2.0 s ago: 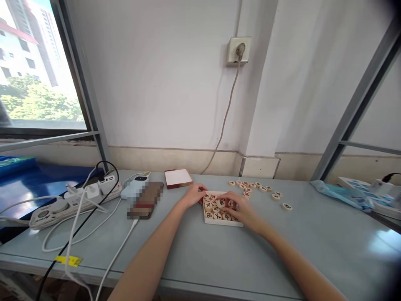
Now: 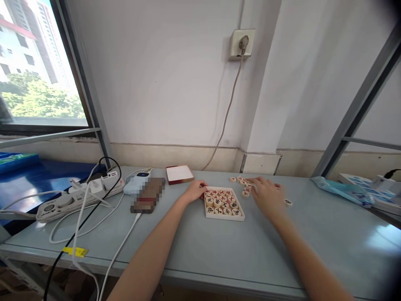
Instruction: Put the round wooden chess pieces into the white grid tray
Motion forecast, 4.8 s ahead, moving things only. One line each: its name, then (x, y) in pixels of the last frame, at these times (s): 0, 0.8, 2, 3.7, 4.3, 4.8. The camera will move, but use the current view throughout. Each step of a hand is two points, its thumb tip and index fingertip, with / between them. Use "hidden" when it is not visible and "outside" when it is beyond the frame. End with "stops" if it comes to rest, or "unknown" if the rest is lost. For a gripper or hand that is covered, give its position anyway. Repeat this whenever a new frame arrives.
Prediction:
white grid tray: (224, 204) (224, 203) (224, 203) (224, 204) (224, 204) (216, 198)
round wooden chess piece: (288, 201) (229, 200) (219, 198) stops
round wooden chess piece: hidden hidden (255, 190) (228, 202) stops
left hand: (207, 188)/(209, 189) (207, 188)/(210, 189) (208, 190)/(210, 189) (207, 189)/(209, 190) (207, 187)/(207, 188) (200, 185)/(202, 184)
right hand: (255, 188)/(249, 184) (228, 202)/(227, 198) (250, 193)/(250, 192) unknown

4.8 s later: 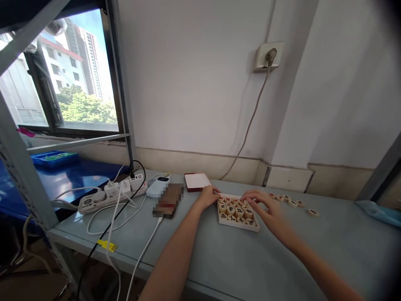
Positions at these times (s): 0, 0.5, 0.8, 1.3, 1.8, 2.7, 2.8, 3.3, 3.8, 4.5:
round wooden chess piece: (293, 203) (293, 203) (293, 203) (293, 203) (271, 207) (227, 215) stops
round wooden chess piece: (312, 212) (312, 212) (312, 212) (312, 212) (312, 212) (312, 212) (312, 212) (312, 212) (311, 214) (236, 213)
right hand: (251, 207)/(245, 211) (247, 214)/(246, 208) (248, 216)/(247, 211) (254, 209)/(251, 204) (293, 211)/(289, 207) (227, 218)/(223, 209) (229, 216)/(226, 209) (276, 201)/(274, 198) (310, 217)/(304, 214) (238, 216)/(231, 209)

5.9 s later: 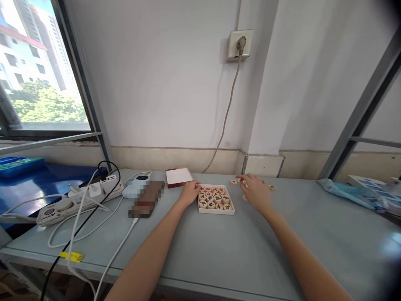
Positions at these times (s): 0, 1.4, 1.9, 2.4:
right hand: (242, 183)/(238, 180) (221, 206)/(219, 201) (220, 206)/(217, 203) (225, 194)/(230, 204)

